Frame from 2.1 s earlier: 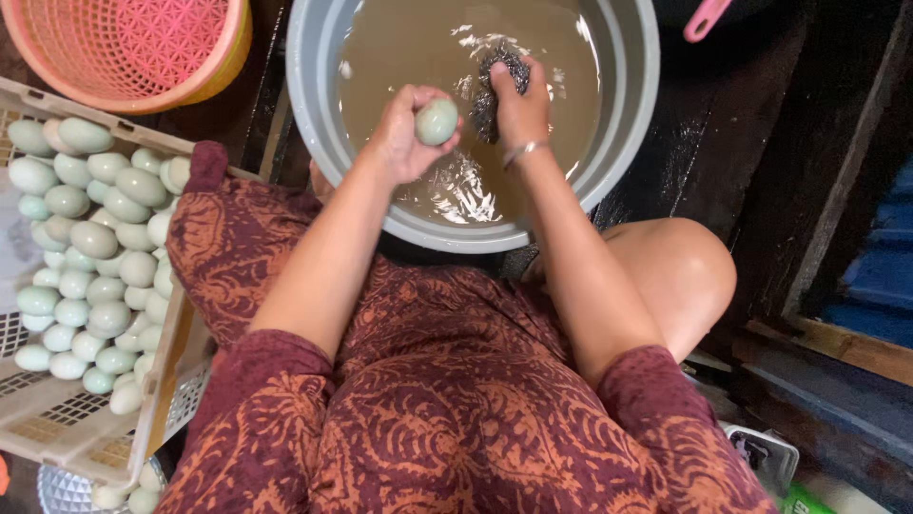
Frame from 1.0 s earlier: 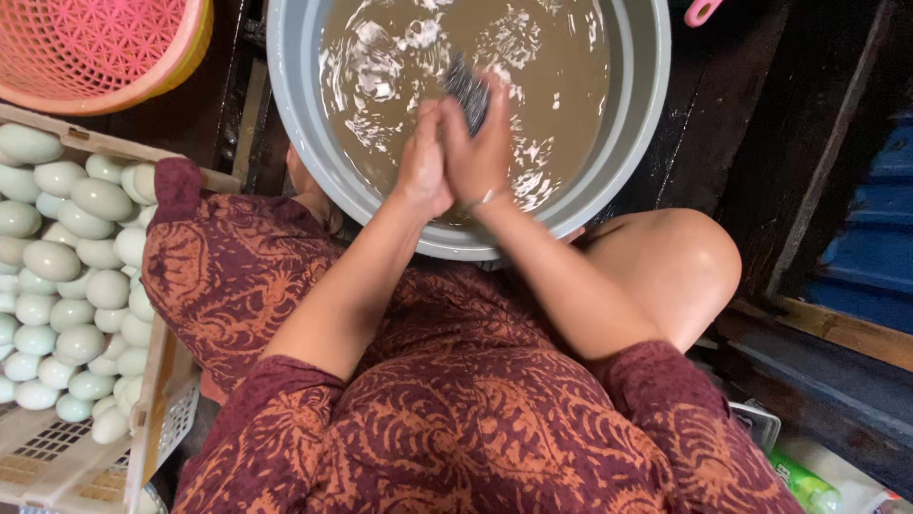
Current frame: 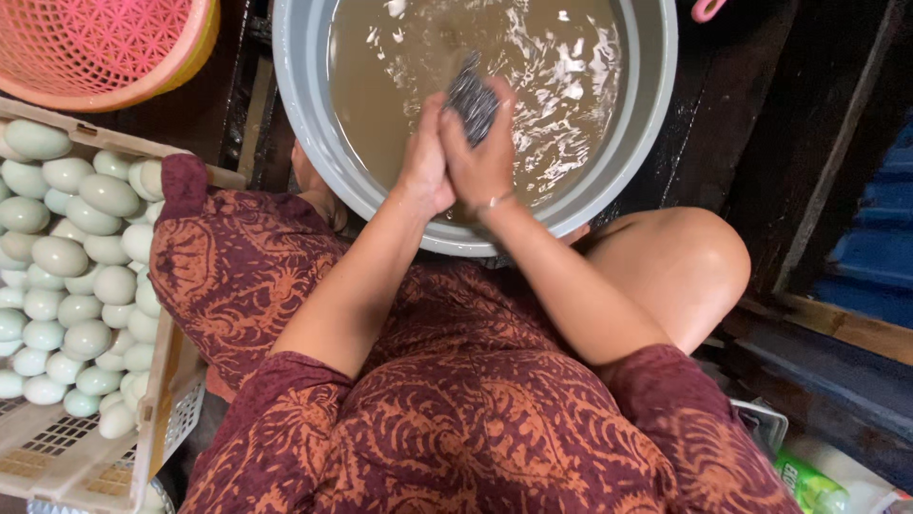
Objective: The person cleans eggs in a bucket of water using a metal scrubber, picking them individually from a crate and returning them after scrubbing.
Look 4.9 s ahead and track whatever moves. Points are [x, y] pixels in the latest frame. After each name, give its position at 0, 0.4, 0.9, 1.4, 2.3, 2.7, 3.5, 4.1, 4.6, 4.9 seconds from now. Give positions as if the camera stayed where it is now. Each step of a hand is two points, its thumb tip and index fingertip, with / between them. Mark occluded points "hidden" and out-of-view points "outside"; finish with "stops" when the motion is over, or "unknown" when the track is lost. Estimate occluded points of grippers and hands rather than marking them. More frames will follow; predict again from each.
steel wool scrubber: [472, 100] [482, 82] [475, 77] [506, 58] [478, 74] [487, 69] [505, 66] [489, 70] stops
pale green duck egg: [465, 139] [456, 136] [452, 142] [471, 139] [457, 133] [467, 139] [447, 116] [461, 131] stops
left hand: [441, 99]/[453, 96] [449, 94]/[457, 111] [441, 92]/[453, 80] [464, 102]/[474, 119] [451, 91]/[456, 87] [462, 103]/[461, 116] [424, 77]/[437, 87] [451, 97]/[451, 105] [441, 94]/[463, 95] [444, 93]/[465, 93]
right hand: [448, 115]/[476, 80] [457, 81]/[481, 62] [447, 92]/[477, 52] [475, 69]/[506, 34] [461, 82]/[482, 52] [463, 78]/[492, 51] [487, 84]/[507, 45] [465, 76]/[495, 50] stops

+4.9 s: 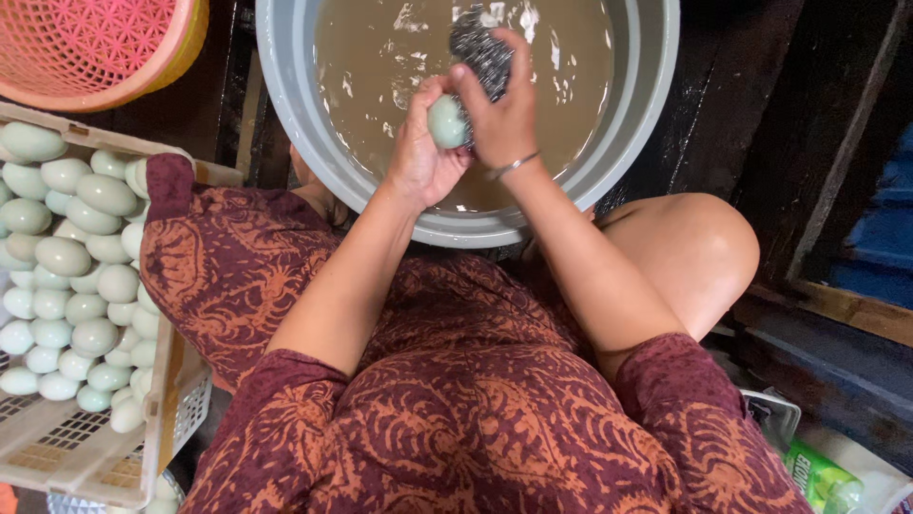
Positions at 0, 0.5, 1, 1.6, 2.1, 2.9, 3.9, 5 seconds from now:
steel wool scrubber: [481, 60] [494, 47] [470, 67] [468, 75] [473, 60] [458, 79] [482, 54] [462, 69]
pale green duck egg: [449, 121] [457, 127] [437, 108] [441, 123] [451, 124] hidden [456, 126] [431, 103]
left hand: [436, 82]/[458, 82] [447, 89]/[453, 68] [416, 77]/[433, 87] [435, 82]/[438, 93] [433, 89]/[441, 101] [410, 76]/[428, 71] [445, 88]/[464, 106] [415, 73]/[437, 84]
right hand: [458, 70]/[487, 33] [466, 62]/[496, 30] [463, 71]/[477, 36] [437, 83]/[474, 47] [447, 73]/[481, 43] [435, 94]/[467, 47] [458, 64]/[485, 31] [448, 75]/[469, 39]

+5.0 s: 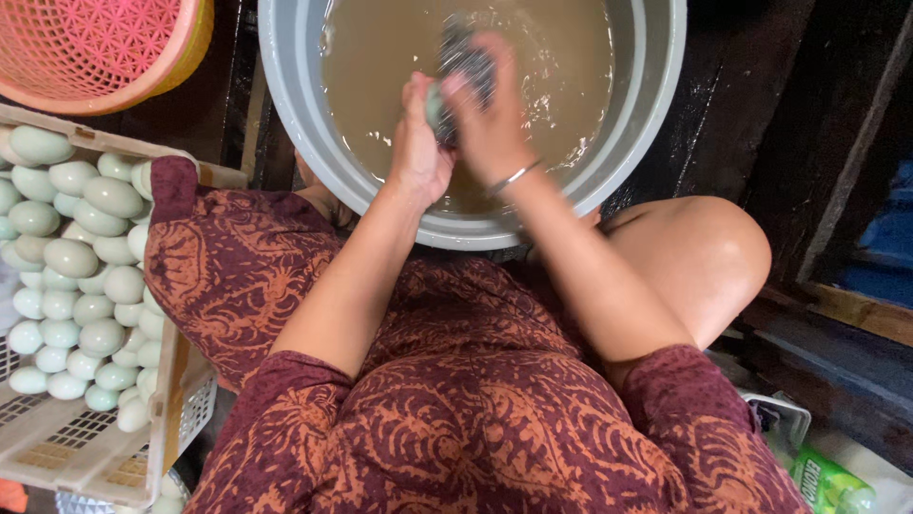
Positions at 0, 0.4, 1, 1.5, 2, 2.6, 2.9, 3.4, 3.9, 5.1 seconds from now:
steel wool scrubber: [465, 71] [468, 71] [467, 70] [502, 73] [478, 60] [465, 57] [503, 34] [459, 69] [443, 82] [471, 76]
pale green duck egg: [434, 106] [443, 122] [445, 127] [442, 106] [449, 117] [445, 126] [450, 115] hidden hidden hidden
left hand: [417, 75]/[440, 86] [435, 87]/[450, 93] [439, 84]/[450, 101] [418, 73]/[428, 84] [435, 85]/[437, 94] [436, 82]/[447, 84] [440, 88]/[449, 91] [420, 81]/[440, 73] [413, 98]/[424, 124] [446, 76]/[468, 76]
right hand: [451, 77]/[472, 41] [451, 75]/[475, 47] [447, 80]/[467, 48] [501, 97]/[506, 62] [455, 59]/[476, 48] [440, 74]/[476, 31] [472, 46]/outside [431, 83]/[465, 45] [414, 98]/[452, 51] [455, 81]/[475, 52]

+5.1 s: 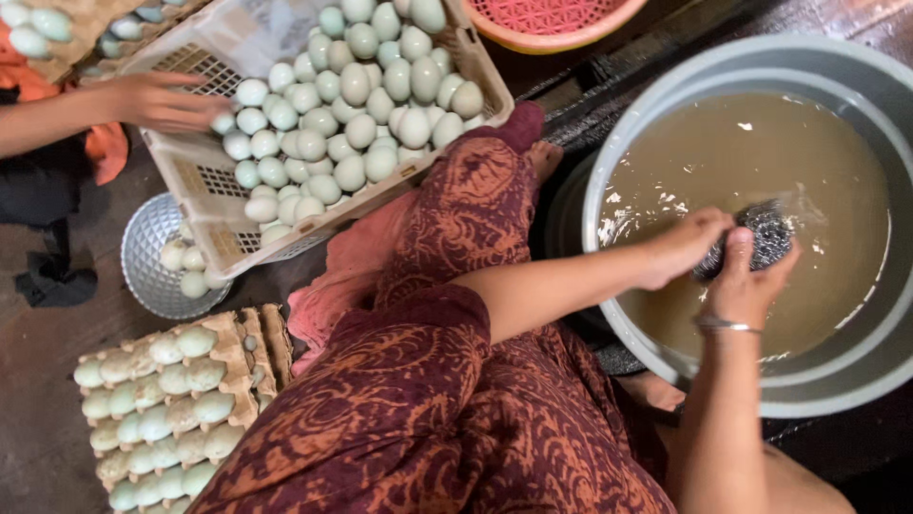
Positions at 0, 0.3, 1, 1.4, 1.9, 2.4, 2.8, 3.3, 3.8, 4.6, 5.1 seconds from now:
steel wool scrubber: [756, 238] [759, 237] [731, 271] [754, 265] [742, 250] [752, 249] [751, 255] [746, 267] [742, 269] [748, 254] [753, 242]
pale green duck egg: hidden hidden [728, 231] [717, 168] [734, 176] [438, 140] [266, 119] hidden hidden hidden hidden
left hand: [724, 219]/[736, 232] [730, 220]/[738, 240] [722, 167]/[754, 218] [730, 190]/[725, 160] [739, 185]/[755, 167] [332, 85]/[307, 69] [287, 114]/[263, 110] [288, 111]/[287, 108] [422, 69]/[417, 52] [636, 246]/[637, 239] [731, 207]/[727, 225]
right hand: [744, 232]/[774, 226] [747, 223]/[802, 247] [711, 285]/[748, 269] [734, 267]/[768, 269] [713, 247]/[759, 243] [721, 245]/[760, 246] [721, 255]/[757, 255] [722, 270]/[759, 265] [718, 277]/[748, 266] [655, 286]/[663, 283] [743, 233]/[768, 231]

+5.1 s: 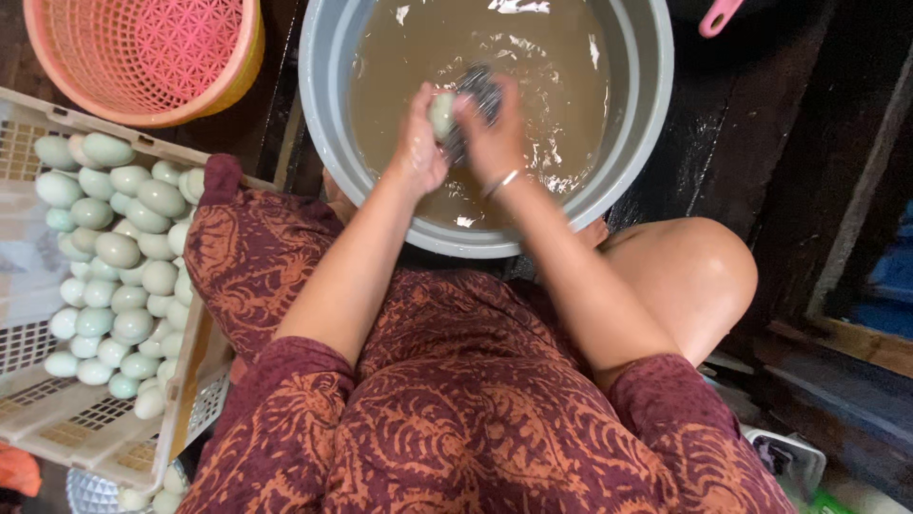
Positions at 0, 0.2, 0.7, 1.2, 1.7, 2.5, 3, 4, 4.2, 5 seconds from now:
steel wool scrubber: [475, 103] [489, 83] [477, 105] [502, 75] [469, 107] [491, 84] [502, 121] [489, 79] [465, 102] [481, 86]
pale whitish duck egg: [442, 114] [466, 145] [469, 148] [473, 151] [467, 150] [459, 148] [450, 125] [460, 140] stops
left hand: [438, 91]/[453, 104] [458, 104]/[461, 112] [455, 102]/[462, 116] [464, 110]/[471, 129] [441, 101]/[452, 119] [458, 108]/[458, 115] [434, 89]/[460, 108] [449, 104]/[457, 108] [442, 101]/[457, 95] [443, 106]/[458, 118]
right hand: [458, 104]/[479, 84] [466, 91]/[488, 75] [465, 106]/[498, 80] [477, 92]/[504, 63] [450, 110]/[475, 84] [459, 94]/[491, 65] [501, 128]/[503, 111] [458, 85]/[486, 65] [446, 101]/[481, 67] [446, 98]/[476, 67]

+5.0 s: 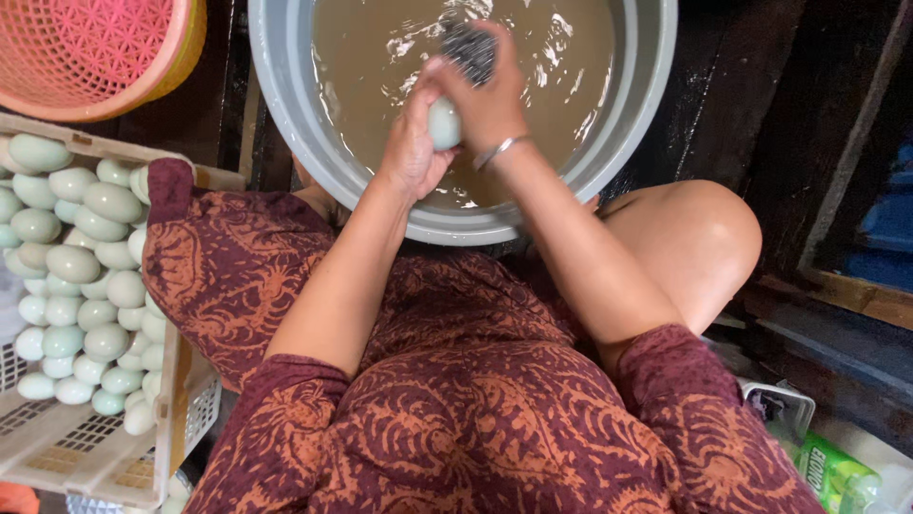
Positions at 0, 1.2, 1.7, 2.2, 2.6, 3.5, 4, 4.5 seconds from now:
steel wool scrubber: [468, 54] [457, 66] [443, 73] [452, 68] [489, 59] [462, 41] [461, 43] [484, 43]
pale whitish duck egg: [444, 124] [436, 119] [437, 113] [438, 106] [438, 101] [438, 109] [447, 117] [426, 98]
left hand: [426, 80]/[444, 93] [421, 81]/[440, 99] [414, 81]/[435, 89] [413, 83]/[441, 89] [415, 71]/[442, 73] [423, 75]/[429, 86] [433, 80]/[434, 89] [404, 67]/[434, 67]
right hand: [429, 70]/[461, 32] [436, 63]/[462, 38] [429, 77]/[457, 44] [424, 81]/[456, 44] [481, 83]/[502, 50] [433, 52]/[462, 29] [433, 58]/[461, 29] [461, 65]/[485, 29]

